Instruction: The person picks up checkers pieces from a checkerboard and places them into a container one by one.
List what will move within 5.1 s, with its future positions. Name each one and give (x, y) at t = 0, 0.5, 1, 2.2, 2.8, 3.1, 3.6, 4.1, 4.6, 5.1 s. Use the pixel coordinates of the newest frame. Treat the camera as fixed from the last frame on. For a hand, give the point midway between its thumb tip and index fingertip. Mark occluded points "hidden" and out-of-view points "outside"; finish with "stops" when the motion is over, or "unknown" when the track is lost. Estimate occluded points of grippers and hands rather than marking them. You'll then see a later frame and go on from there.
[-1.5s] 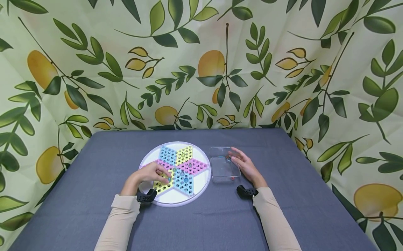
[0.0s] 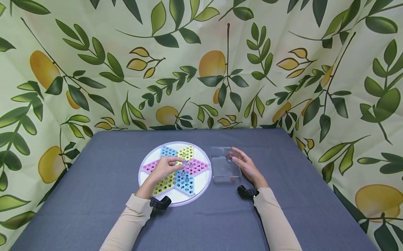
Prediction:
blue glass marble: (185, 163) (191, 165) (200, 167) (212, 170) (214, 171) (229, 163) stops
left hand: (186, 165) (193, 167) (201, 168) (216, 173) (217, 173) (214, 172) (202, 166) (194, 164) (186, 161) (180, 162)

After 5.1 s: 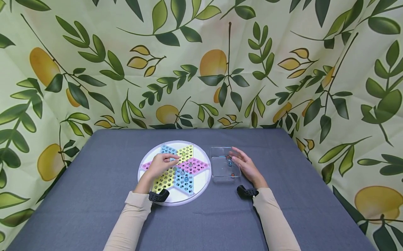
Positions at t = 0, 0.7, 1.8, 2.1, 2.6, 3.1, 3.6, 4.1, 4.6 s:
clear glass marble: (175, 169) (175, 169) (175, 169) (175, 169) (175, 168) (176, 166) (180, 162) (184, 161) (189, 159)
left hand: (180, 161) (176, 166) (176, 171) (176, 171) (176, 171) (177, 168) (181, 165) (185, 164) (191, 162)

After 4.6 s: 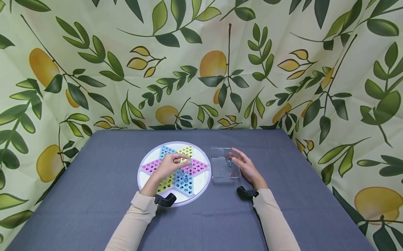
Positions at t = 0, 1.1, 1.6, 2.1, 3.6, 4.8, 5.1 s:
clear glass marble: (189, 160) (208, 166) (214, 168) (214, 168) hidden hidden hidden
left hand: (191, 163) (211, 168) (217, 170) (216, 171) (192, 158) (184, 172) (184, 175)

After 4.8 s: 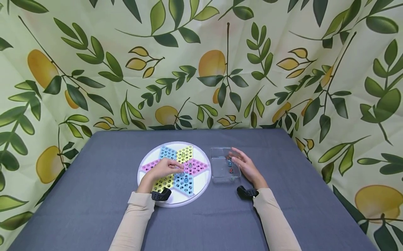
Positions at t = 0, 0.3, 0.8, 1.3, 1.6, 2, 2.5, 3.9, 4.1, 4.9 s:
green glass marble: (182, 174) (182, 174) (182, 174) (182, 174) (182, 171) (184, 168) (190, 166) (212, 167) (214, 166) (214, 170)
left hand: (184, 172) (184, 175) (184, 177) (184, 176) (184, 175) (186, 171) (190, 167) (214, 168) (216, 168) (218, 173)

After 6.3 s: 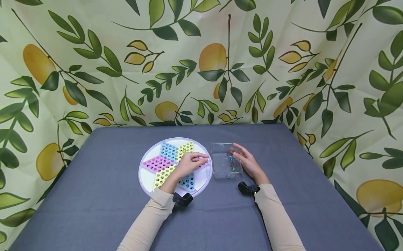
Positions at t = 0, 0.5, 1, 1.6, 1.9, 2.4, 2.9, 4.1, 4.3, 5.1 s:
yellow glass marble: (184, 151) (184, 151) (184, 151) (184, 151) (184, 151) (185, 151) (184, 151) (192, 148) (194, 149) (206, 155)
left hand: (209, 160) (198, 153) (192, 149) (188, 148) (187, 149) (186, 151) (186, 152) (194, 149) (196, 149) (208, 156)

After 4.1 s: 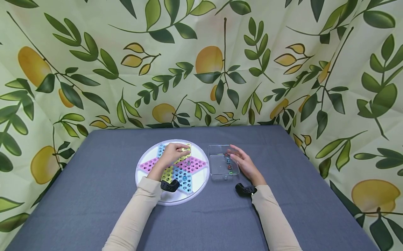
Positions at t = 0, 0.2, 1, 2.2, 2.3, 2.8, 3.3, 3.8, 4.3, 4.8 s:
yellow glass marble: (188, 150) (191, 150) (203, 156) (212, 166) (225, 163) stops
left hand: (191, 151) (193, 151) (205, 158) (214, 168) (213, 167) (204, 165) (194, 164) (190, 171) (188, 177) (186, 181)

